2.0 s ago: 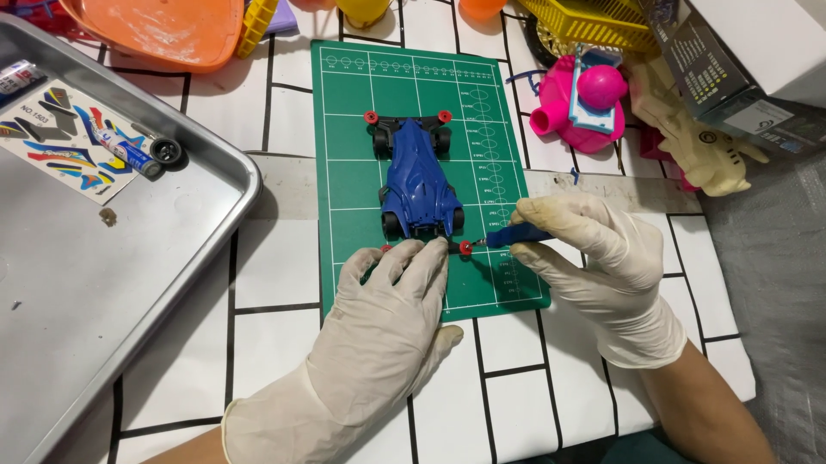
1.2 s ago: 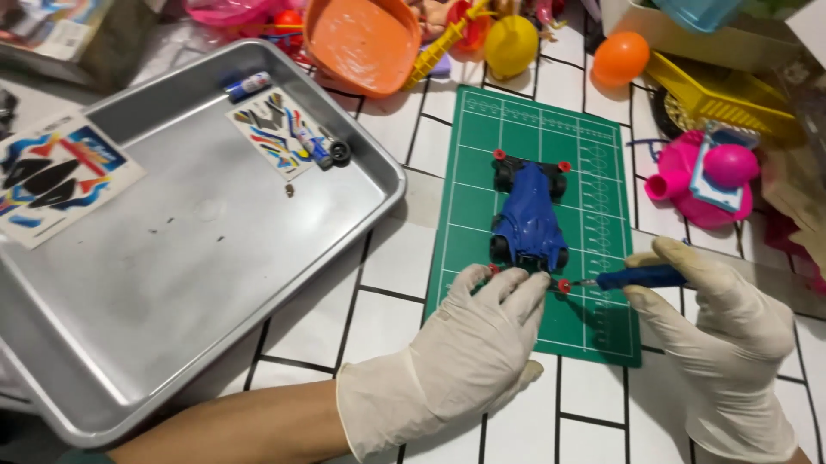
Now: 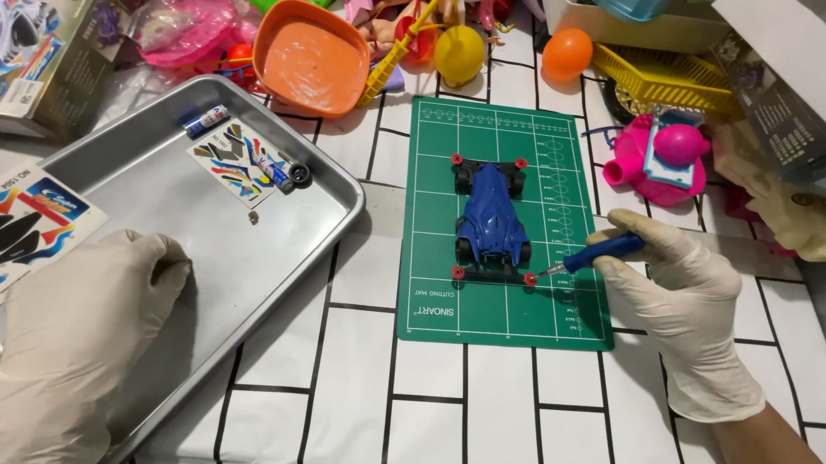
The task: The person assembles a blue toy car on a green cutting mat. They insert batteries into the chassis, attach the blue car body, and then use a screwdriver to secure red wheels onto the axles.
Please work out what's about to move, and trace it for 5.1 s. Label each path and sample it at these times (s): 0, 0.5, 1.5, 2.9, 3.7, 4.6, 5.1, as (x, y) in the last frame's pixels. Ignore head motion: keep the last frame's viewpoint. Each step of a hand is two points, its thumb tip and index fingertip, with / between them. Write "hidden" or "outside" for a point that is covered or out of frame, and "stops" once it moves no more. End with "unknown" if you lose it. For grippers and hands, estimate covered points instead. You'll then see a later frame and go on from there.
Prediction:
blue-handled screwdriver: (594, 254) (612, 258) (562, 314) (560, 333) (526, 250) (488, 238) (485, 238)
small dark screw: hidden hidden (482, 322) (486, 332) (469, 278) hidden hidden
left hand: (177, 268)/(178, 278) (402, 344)/(417, 339) (463, 318)/(472, 325) (469, 325)/(458, 349) (430, 277)/(424, 225) (434, 258)/(442, 234) (434, 257)/(448, 237)
right hand: (596, 264)/(616, 214) (615, 269)/(641, 219) (569, 328)/(581, 290) (570, 348)/(588, 315) (529, 264)/(537, 219) (491, 246)/(488, 205) (482, 248)/(479, 209)

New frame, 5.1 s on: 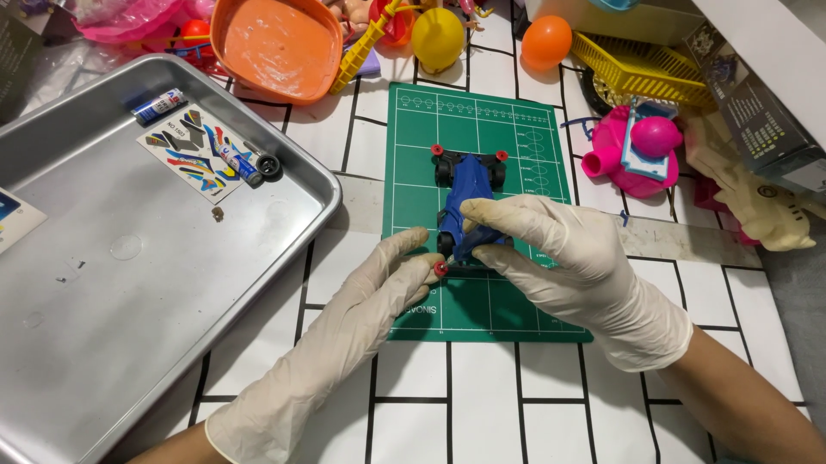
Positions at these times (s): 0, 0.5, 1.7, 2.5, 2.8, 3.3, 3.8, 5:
blue-handled screwdriver: (479, 237) (477, 238) (473, 247) (459, 260) (453, 266) stops
left hand: (424, 257)/(435, 234) (426, 262)/(445, 239) (427, 264)/(448, 256) (431, 268)/(452, 262) (432, 270)/(457, 267) (433, 271)/(460, 267) (432, 272)/(456, 269) (431, 273)/(459, 275)
right hand: (475, 247)/(473, 207) (474, 248)/(473, 211) (483, 251)/(472, 218) (475, 252)/(462, 230) (466, 260)/(456, 242) (466, 261)/(456, 249) (467, 267)/(457, 242) (458, 273)/(441, 244)

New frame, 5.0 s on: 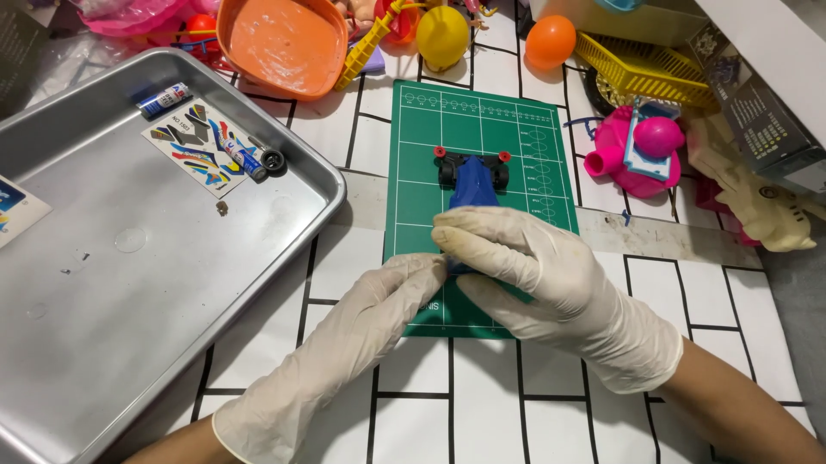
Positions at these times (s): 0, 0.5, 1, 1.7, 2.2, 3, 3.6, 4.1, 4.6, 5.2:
blue-handled screwdriver: (457, 266) (462, 263) (458, 267) (454, 265) (456, 266) (472, 250) (483, 250) (511, 234) stops
left hand: (436, 269)/(463, 271) (436, 268)/(465, 274) (439, 268)/(465, 276) (436, 268)/(461, 277) (435, 266)/(462, 276) (436, 265)/(455, 269) (437, 263)/(459, 274) (425, 266)/(443, 249) (118, 267)/(102, 257) (73, 259)/(79, 269)
right hand: (463, 269)/(447, 239) (461, 265)/(452, 231) (466, 258)/(451, 240) (461, 260)/(446, 235) (466, 266)/(452, 237) (464, 258)/(466, 216) (476, 258)/(482, 213) (493, 242)/(511, 193) (506, 239)/(520, 192) (508, 239)/(519, 191)

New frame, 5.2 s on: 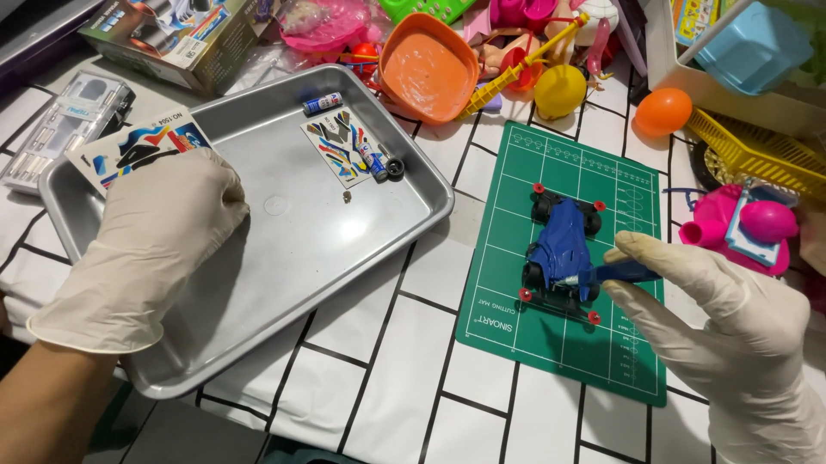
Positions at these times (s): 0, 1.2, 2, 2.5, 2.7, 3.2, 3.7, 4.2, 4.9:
blue-handled screwdriver: (613, 272) (635, 301) (624, 303) (622, 310) (616, 311) (625, 306) (631, 302) (635, 298) (680, 260)
small dark screw: hidden (550, 306) (547, 306) (547, 297) (543, 293) (549, 293) (551, 293) (553, 294) (580, 263)
left hand: (233, 211)/(232, 220) (495, 295)/(532, 303) (510, 296)/(533, 305) (521, 291)/(531, 298) (521, 291)/(529, 293) (526, 289)/(532, 294) (534, 297)/(537, 292) (539, 298)/(539, 293) (537, 302)/(536, 255)
right hand: (607, 277)/(632, 235) (632, 309)/(657, 270) (629, 307)/(645, 272) (623, 312)/(654, 282) (616, 315)/(644, 289) (620, 309)/(659, 282) (627, 305)/(671, 273) (618, 311)/(682, 252) (670, 273)/(732, 208)

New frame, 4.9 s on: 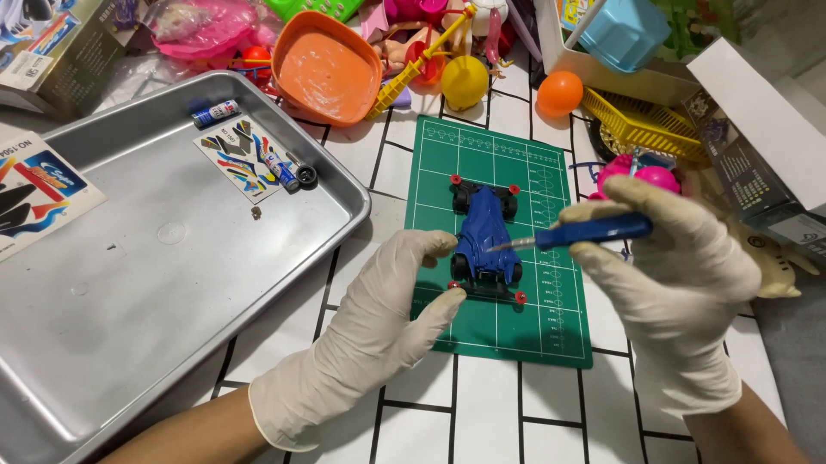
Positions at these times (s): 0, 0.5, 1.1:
blue-handled screwdriver: (576, 233) (490, 129) (481, 139)
small dark screw: (489, 250) (459, 169) (455, 176)
left hand: (459, 293)/(452, 247) (474, 334)/(475, 258) (475, 338)/(477, 265)
right hand: (570, 246)/(610, 179) (487, 138)/(494, 90) (477, 145)/(477, 100)

